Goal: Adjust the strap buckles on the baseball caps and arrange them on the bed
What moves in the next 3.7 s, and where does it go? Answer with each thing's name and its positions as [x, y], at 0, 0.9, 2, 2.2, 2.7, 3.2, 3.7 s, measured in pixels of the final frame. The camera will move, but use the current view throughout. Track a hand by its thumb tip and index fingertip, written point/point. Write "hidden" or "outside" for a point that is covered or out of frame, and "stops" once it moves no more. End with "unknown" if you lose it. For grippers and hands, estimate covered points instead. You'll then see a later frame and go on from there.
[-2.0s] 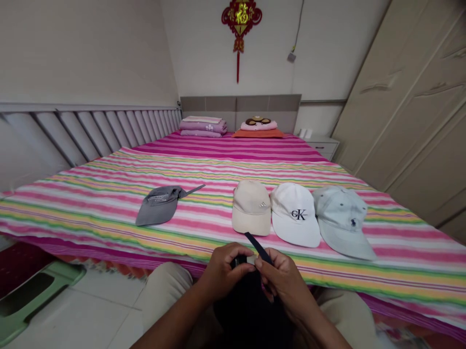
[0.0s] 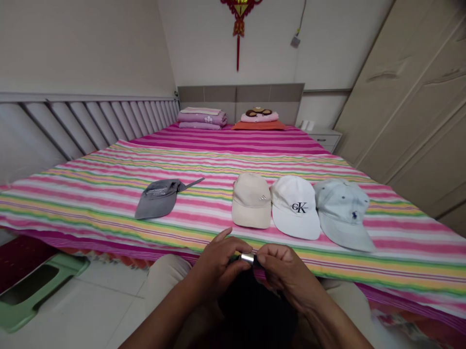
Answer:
right hand: [257, 252]/[262, 264] [258, 259]/[261, 259] [257, 257]/[263, 267] [252, 256]/[260, 269] [253, 258]/[259, 263] [251, 259]/[257, 258] [249, 251]/[256, 253]

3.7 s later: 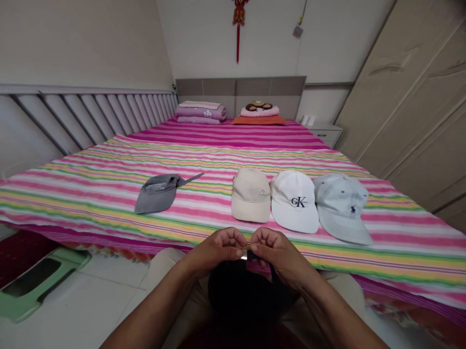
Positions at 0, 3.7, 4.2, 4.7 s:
dark navy baseball cap: [249, 301] hidden hidden [213, 221]

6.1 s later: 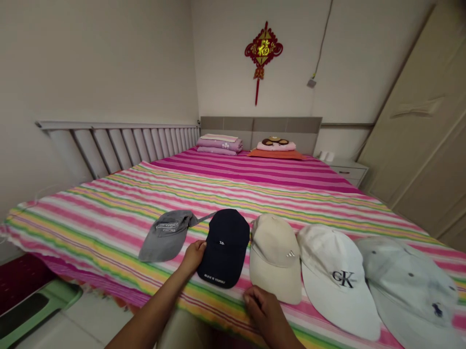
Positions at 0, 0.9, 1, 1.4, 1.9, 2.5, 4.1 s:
gray baseball cap with white lettering: [167, 235] [167, 235] [167, 235] [167, 235] [167, 235] [167, 235] outside
left hand: [208, 242]/[210, 245] [220, 265]/[209, 242] [221, 264]/[210, 241] [225, 264]/[213, 242] [226, 277]/[214, 245] [159, 256]/[158, 258] outside/[322, 328]
right hand: [247, 293]/[249, 307] [236, 276]/[239, 275] [236, 275]/[240, 274] [237, 279]/[243, 274] [238, 289]/[245, 280] [253, 315]/[253, 311] outside

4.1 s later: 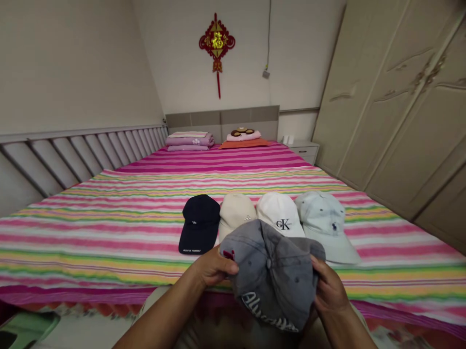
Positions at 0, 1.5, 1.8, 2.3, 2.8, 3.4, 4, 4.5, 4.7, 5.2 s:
gray baseball cap with white lettering: [272, 274] [282, 317] [280, 323] [275, 328] [275, 327] [271, 326] [267, 330] [266, 330] [264, 331] [261, 332]
left hand: [235, 273]/[249, 250] [257, 264]/[258, 262] [263, 265]/[265, 270] [269, 276]/[269, 281] [265, 272]/[262, 268] [254, 270]/[252, 266] [255, 273]/[254, 270] [251, 272]/[249, 267] [250, 276]/[249, 271] [251, 282]/[251, 277]
right hand: [307, 260]/[302, 254] [326, 279]/[317, 291] [315, 264]/[302, 267] [268, 269]/[273, 279] [266, 265]/[270, 276] [269, 263]/[272, 275] [261, 275]/[266, 285] [261, 273]/[258, 276] [258, 279]/[256, 273] [256, 272]/[259, 280]

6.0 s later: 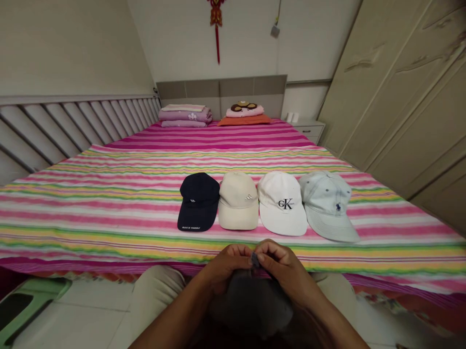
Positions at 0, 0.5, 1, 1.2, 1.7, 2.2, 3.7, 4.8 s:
left hand: [256, 263]/[253, 261] [253, 264]/[253, 260] [251, 260]/[248, 260] [252, 260]/[248, 261] [256, 263]/[249, 263] [254, 263]/[251, 260] [253, 264]/[251, 264] [243, 257]/[239, 261]
right hand: [258, 253]/[259, 261] [264, 248]/[257, 253] [260, 247]/[264, 259] [254, 258]/[263, 264] [258, 267]/[264, 265] [258, 262]/[263, 261] [256, 262]/[260, 261] [250, 265]/[245, 256]

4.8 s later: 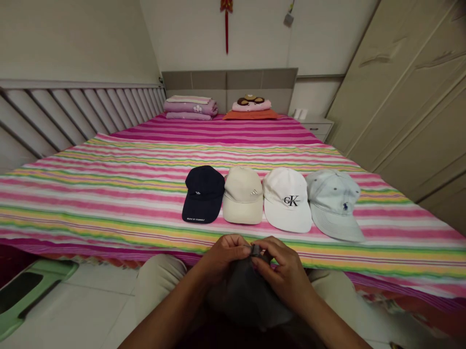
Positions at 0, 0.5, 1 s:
left hand: [250, 249]/[245, 253] [244, 251]/[240, 251] [242, 239]/[247, 235]
right hand: [256, 257]/[251, 249] [258, 256]/[254, 247] [260, 253]/[267, 264]

